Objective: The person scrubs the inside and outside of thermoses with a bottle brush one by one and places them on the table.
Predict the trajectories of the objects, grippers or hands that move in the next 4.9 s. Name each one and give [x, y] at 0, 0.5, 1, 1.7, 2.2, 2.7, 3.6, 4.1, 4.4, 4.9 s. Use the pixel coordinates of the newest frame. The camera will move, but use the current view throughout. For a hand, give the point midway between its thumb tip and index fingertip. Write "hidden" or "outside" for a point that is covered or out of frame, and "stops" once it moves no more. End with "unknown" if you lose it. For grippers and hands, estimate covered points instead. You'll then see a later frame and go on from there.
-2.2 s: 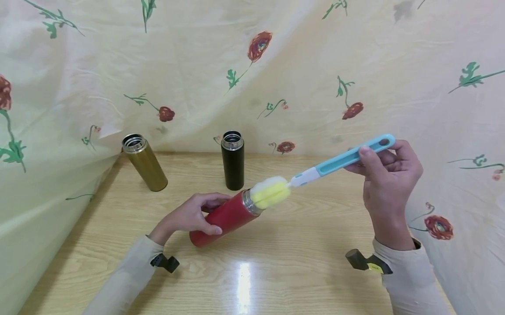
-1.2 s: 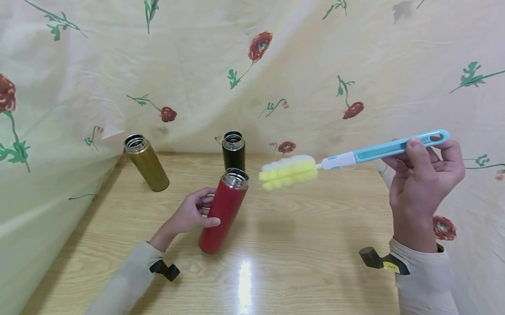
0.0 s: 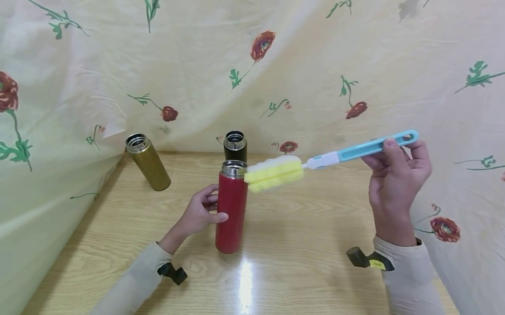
red thermos: [232, 207] [234, 209] [237, 211] [235, 206] [231, 201] [229, 197] [229, 200] [228, 204] [230, 210] [233, 211]
bottle brush with yellow sponge and blue handle: [331, 159] [314, 155] [296, 157] [289, 169] [285, 193] [282, 217] [280, 212] [287, 190] [287, 178] [287, 158]
left hand: [237, 201] [239, 200] [241, 200] [238, 194] [234, 191] [233, 188] [232, 191] [231, 194] [232, 196] [235, 199]
right hand: [398, 139] [377, 141] [356, 145] [345, 156] [336, 177] [330, 195] [332, 188] [341, 172] [343, 161] [345, 145]

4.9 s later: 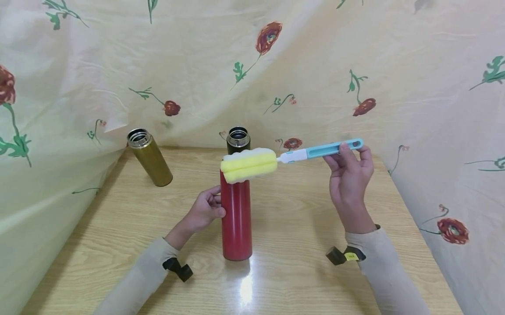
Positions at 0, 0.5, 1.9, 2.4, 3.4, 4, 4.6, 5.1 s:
bottle brush with yellow sponge and blue handle: [293, 157] [291, 176] [287, 219] [296, 203] [299, 179] [297, 179] [300, 179] [300, 164]
right hand: [354, 143] [347, 159] [340, 193] [352, 181] [357, 164] [355, 165] [357, 163] [358, 153]

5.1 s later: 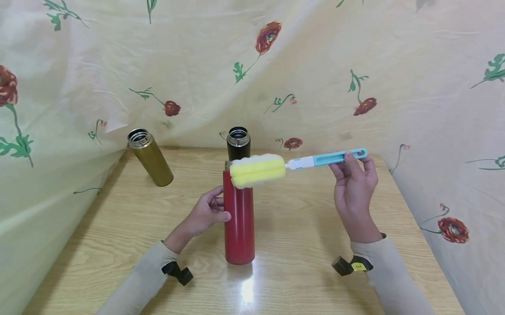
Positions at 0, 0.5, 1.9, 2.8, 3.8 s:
red thermos: [239, 214] [238, 212] [234, 201] [235, 205] [239, 212]
bottle brush with yellow sponge and blue handle: [300, 164] [295, 165] [288, 227] [288, 198] [294, 165]
left hand: [243, 200] [242, 197] [236, 190] [236, 197] [241, 198]
right hand: [358, 152] [350, 158] [336, 202] [338, 181] [349, 157]

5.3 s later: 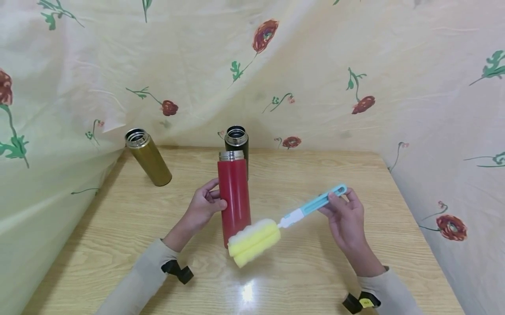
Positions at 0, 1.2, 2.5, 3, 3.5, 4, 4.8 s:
red thermos: [235, 201] [237, 209] [240, 211] [240, 211] [239, 208] [236, 206] [232, 202]
bottle brush with yellow sponge and blue handle: [290, 219] [294, 189] [294, 175] [294, 162] [292, 175] [292, 193] [289, 227]
left hand: [237, 188] [243, 203] [244, 200] [245, 200] [242, 198] [240, 196] [235, 192]
right hand: [341, 193] [347, 174] [348, 164] [349, 154] [346, 165] [344, 180] [339, 199]

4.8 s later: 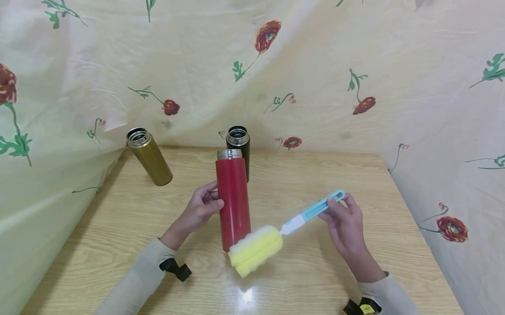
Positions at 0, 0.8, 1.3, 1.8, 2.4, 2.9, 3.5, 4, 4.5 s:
red thermos: [234, 201] [235, 203] [234, 208] [234, 206] [232, 203] [229, 197] [221, 186] [215, 178] [211, 169]
bottle brush with yellow sponge and blue handle: [290, 227] [291, 204] [289, 179] [289, 157] [287, 169] [288, 188] [289, 195] [292, 204] [282, 215]
left hand: [236, 191] [238, 193] [237, 194] [238, 195] [235, 189] [231, 187] [223, 179] [217, 172] [211, 162]
right hand: [340, 200] [343, 183] [344, 165] [344, 148] [343, 159] [344, 174] [348, 183] [354, 190] [344, 199]

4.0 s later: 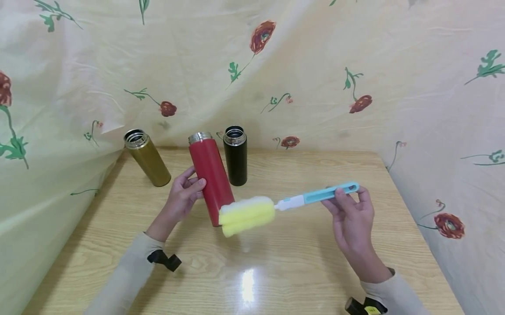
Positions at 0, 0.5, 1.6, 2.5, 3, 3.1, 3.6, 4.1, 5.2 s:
red thermos: [212, 179] [208, 169] [209, 173] [214, 176] [214, 177] [213, 176] [211, 175] [204, 171] [191, 156]
bottle brush with yellow sponge and blue handle: [290, 203] [280, 214] [275, 213] [258, 220] [268, 217] [268, 217] [266, 217] [277, 214] [304, 207]
left hand: [214, 172] [208, 163] [208, 167] [213, 169] [213, 168] [213, 168] [211, 169] [205, 166] [196, 154]
right hand: [350, 188] [340, 196] [334, 195] [313, 200] [324, 196] [322, 196] [320, 197] [335, 195] [364, 193]

